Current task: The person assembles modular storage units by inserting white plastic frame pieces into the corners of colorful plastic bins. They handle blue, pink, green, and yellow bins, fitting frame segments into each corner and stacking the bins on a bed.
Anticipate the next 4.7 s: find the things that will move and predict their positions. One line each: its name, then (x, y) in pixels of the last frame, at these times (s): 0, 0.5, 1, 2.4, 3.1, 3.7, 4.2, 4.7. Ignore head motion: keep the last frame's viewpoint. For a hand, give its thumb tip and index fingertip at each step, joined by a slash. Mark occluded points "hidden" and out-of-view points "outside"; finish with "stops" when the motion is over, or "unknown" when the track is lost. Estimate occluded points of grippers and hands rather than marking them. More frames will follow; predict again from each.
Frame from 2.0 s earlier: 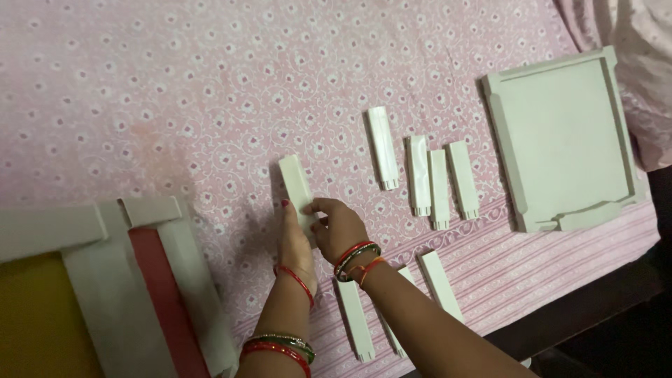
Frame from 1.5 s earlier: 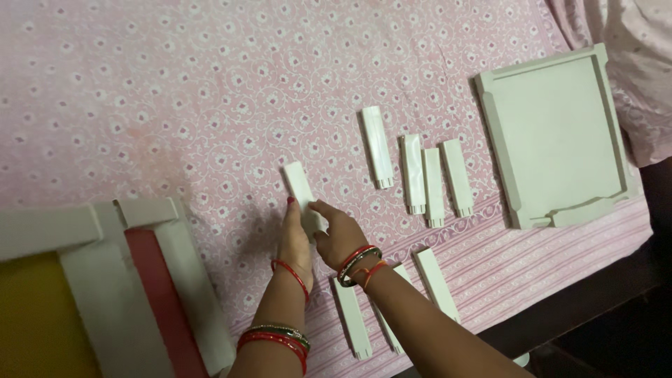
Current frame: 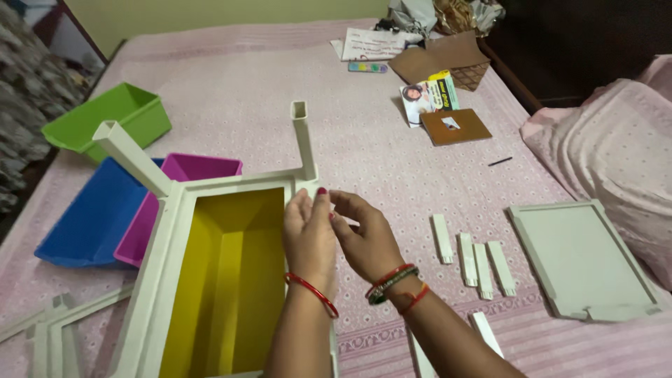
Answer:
white plastic post: (304, 141) (304, 141) (311, 140) (289, 112) (359, 168) (402, 227) (395, 250) (385, 273)
left hand: (320, 193)/(309, 188) (306, 182)/(286, 174) (339, 172)/(314, 157) (322, 119)/(321, 133) (381, 161)/(382, 184) (400, 251)/(397, 241) (391, 277)/(384, 266) (387, 301)/(382, 291)
right hand: (331, 217)/(328, 194) (307, 212)/(321, 171) (302, 200)/(326, 186) (317, 193)/(327, 176) (385, 200)/(377, 194) (416, 254)/(418, 243) (414, 280)/(406, 257) (403, 292)/(392, 273)

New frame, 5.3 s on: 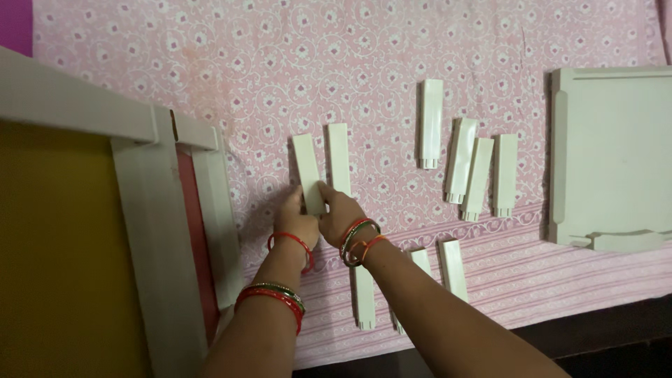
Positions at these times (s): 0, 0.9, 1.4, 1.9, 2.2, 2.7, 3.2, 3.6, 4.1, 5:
left hand: (312, 213)/(304, 185) (312, 220)/(305, 173) (306, 257)/(287, 184) unknown
right hand: (324, 215)/(322, 184) (332, 228)/(323, 178) (333, 318)/(318, 236) unknown

